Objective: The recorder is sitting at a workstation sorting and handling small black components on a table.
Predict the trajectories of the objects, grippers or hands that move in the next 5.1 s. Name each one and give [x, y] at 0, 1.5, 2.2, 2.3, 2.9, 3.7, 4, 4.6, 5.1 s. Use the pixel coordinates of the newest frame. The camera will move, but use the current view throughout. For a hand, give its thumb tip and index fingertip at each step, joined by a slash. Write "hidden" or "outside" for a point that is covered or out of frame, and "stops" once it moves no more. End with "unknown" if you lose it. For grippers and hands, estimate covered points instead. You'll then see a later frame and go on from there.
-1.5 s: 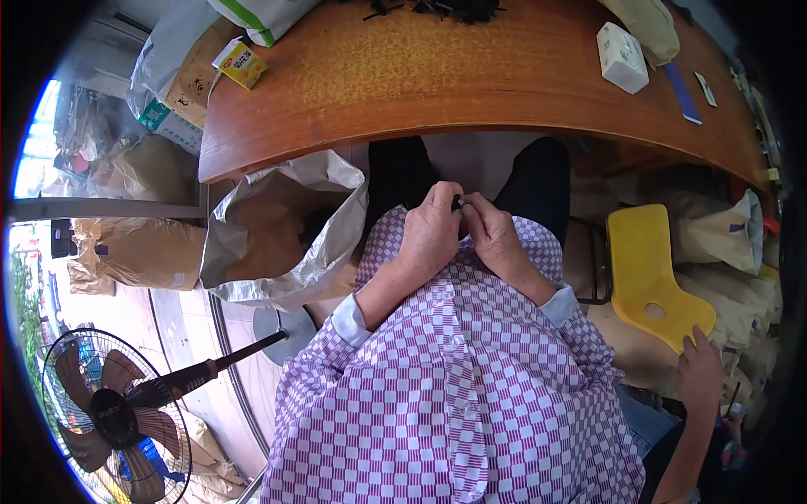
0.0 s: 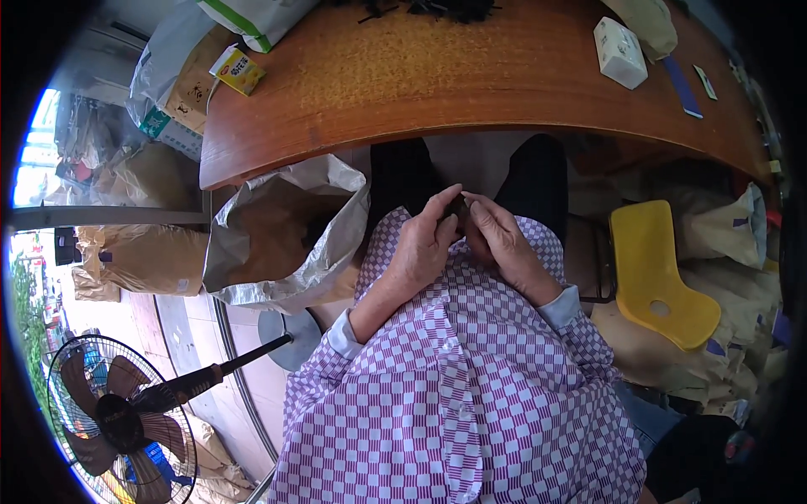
left hand: [453, 223]/[461, 191] [317, 205]/[312, 187] [462, 208]/[464, 201] [462, 206]/[463, 200] stops

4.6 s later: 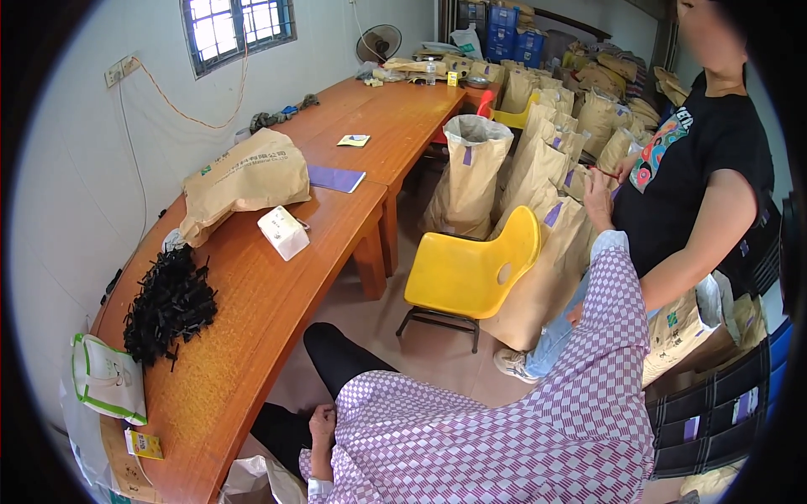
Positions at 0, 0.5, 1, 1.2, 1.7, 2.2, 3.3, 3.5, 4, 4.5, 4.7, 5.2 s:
small metal trimming blade: hidden hidden hidden hidden hidden hidden hidden hidden hidden [372, 297] [397, 236] [448, 139]
right hand: [588, 176]/[594, 169] [588, 180]/[596, 174] [590, 173]/[591, 168] [583, 167]/[581, 165] [583, 153]/[583, 159] [575, 106]/[576, 99] [590, 175]/[608, 168] [597, 171]/[616, 171] [480, 94]/[479, 105] [374, 294]/[376, 300] [397, 234]/[398, 233] [451, 137]/[445, 148]

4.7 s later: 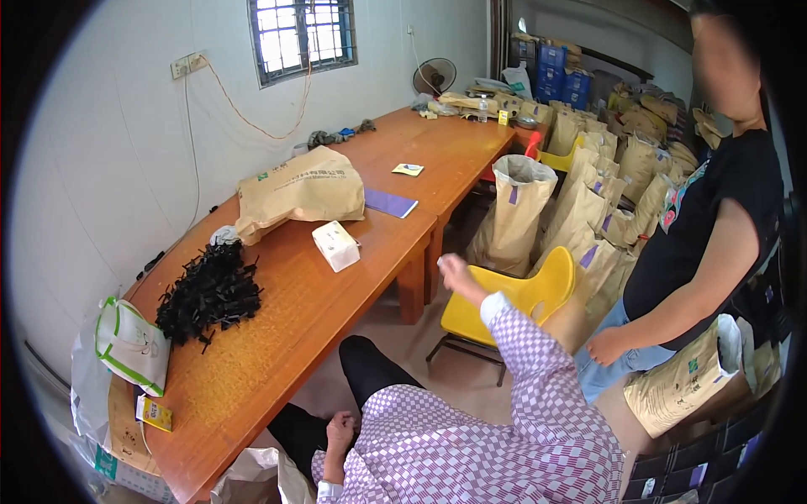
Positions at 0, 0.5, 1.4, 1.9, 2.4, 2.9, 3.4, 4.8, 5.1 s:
small metal trimming blade: [441, 262] [496, 177] [437, 210] [293, 323] [297, 325] [299, 326] [298, 323] hidden hidden
pile of black plastic parts: [209, 294] [209, 294] [209, 294] [209, 294] [209, 294] [227, 306] [230, 300] [221, 294] [221, 294]
left hand: [351, 419]/[349, 415] [349, 420]/[347, 416] [349, 423]/[350, 419] [278, 387]/[272, 381] [180, 308]/[168, 309] [173, 305]/[165, 318] [192, 305]/[189, 316] [222, 358]/[219, 357] [223, 366]/[218, 363]
right hand: [442, 261]/[442, 260] [500, 175]/[493, 184] [441, 212]/[437, 220] [295, 325]/[301, 322] [299, 325]/[302, 322] [303, 328]/[301, 325] [301, 324]/[301, 321] [288, 330]/[293, 327] [290, 330]/[295, 327]

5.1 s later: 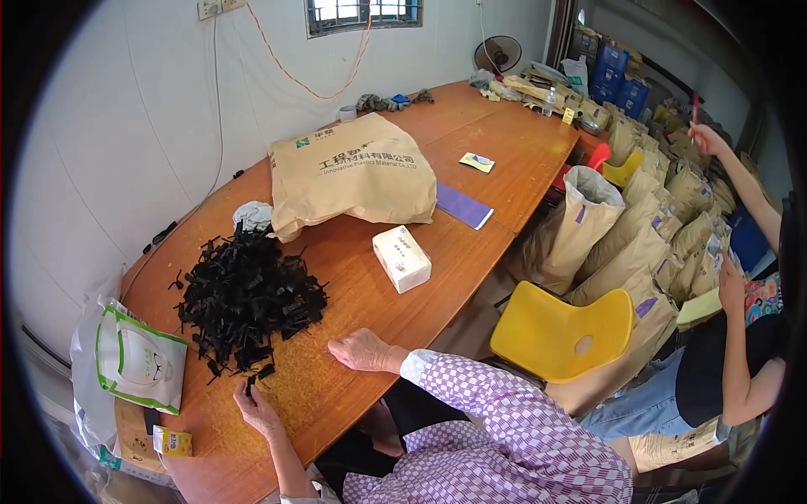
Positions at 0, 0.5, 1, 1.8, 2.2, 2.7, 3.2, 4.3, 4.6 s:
small black plastic part: [250, 386] [250, 384] [249, 396] [257, 396] [265, 392] [267, 391] [285, 401] [369, 476] [376, 473]
small metal trimming blade: hidden hidden hidden [340, 352] [341, 349] [339, 345] hidden [374, 475] [377, 467]
left hand: [251, 388]/[245, 383] [253, 388]/[248, 384] [250, 391]/[246, 389] [251, 394]/[245, 386] [263, 393]/[249, 381] [277, 388]/[255, 377] [296, 404]/[278, 391] [383, 475]/[366, 472] [380, 473]/[366, 466]
right hand: [335, 354]/[341, 350] [342, 353]/[349, 350] [341, 354]/[347, 351] [346, 354]/[352, 352] [347, 353]/[353, 350] [343, 347]/[350, 345] [338, 353]/[341, 352] [380, 476]/[378, 474] [382, 471]/[381, 470]

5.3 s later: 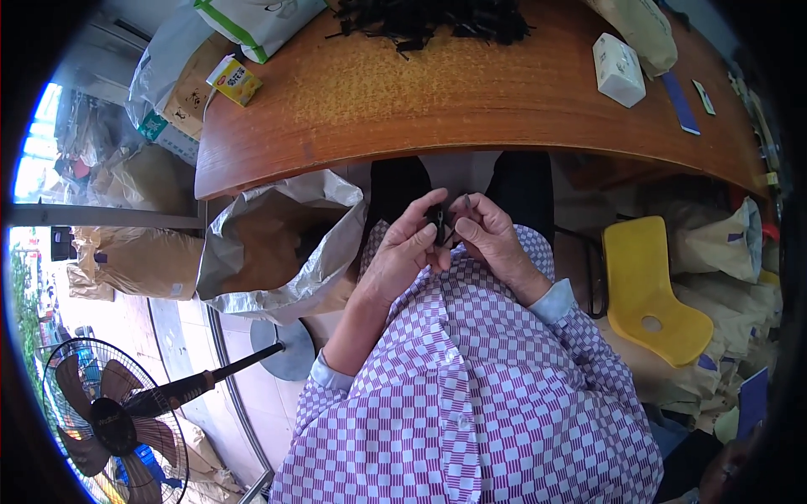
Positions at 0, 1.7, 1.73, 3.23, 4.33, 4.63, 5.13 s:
small black plastic part: hidden hidden hidden [445, 171] [454, 215] [446, 198] [464, 228]
small metal trimming blade: [464, 204] [445, 223] [444, 224] [463, 187] [461, 211] [473, 204] [481, 205]
left hand: [435, 226]/[443, 195] [438, 234]/[444, 204] [435, 234]/[442, 204] [435, 177]/[441, 154] [454, 223]/[452, 202] [455, 208]/[450, 185] [461, 224]/[474, 200]
right hand: [460, 219]/[451, 214] [449, 228]/[438, 212] [448, 229]/[437, 211] [461, 194]/[457, 192] [463, 219]/[457, 218] [481, 208]/[473, 202] [482, 208]/[474, 199]

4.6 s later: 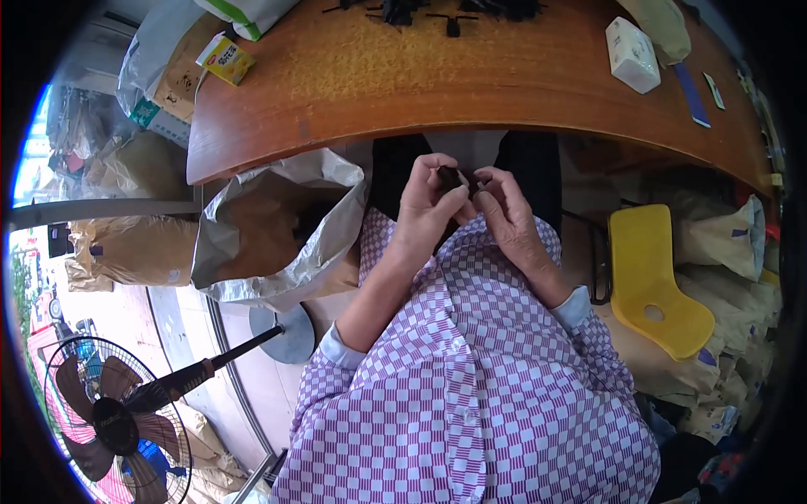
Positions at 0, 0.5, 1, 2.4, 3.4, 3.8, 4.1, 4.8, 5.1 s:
small black plastic part: [450, 179] [470, 211] [478, 212] [468, 194] hidden hidden hidden hidden hidden
black plastic part with T-shaped sprue: [453, 25] [453, 25] [453, 25] [453, 25] [429, 76] [452, 225] [492, 226] [446, 208] [451, 215]
small metal trimming blade: [479, 185] [488, 187] [494, 189] [470, 194] hidden hidden hidden [463, 211] [466, 215]
left hand: [461, 189]/[455, 165] [467, 207]/[480, 181] [474, 211]/[484, 189] [464, 204]/[471, 174] [355, 187]/[351, 167] [420, 209]/[452, 196] [477, 220]/[490, 199] [460, 222]/[453, 197] [462, 224]/[457, 200]
right hand: [488, 190]/[479, 183] [489, 190]/[480, 180] [490, 203]/[479, 199] [478, 201]/[461, 191] [449, 94]/[449, 75] [469, 220]/[450, 201] [520, 223]/[504, 203] [473, 218]/[468, 213] [472, 221]/[469, 216]

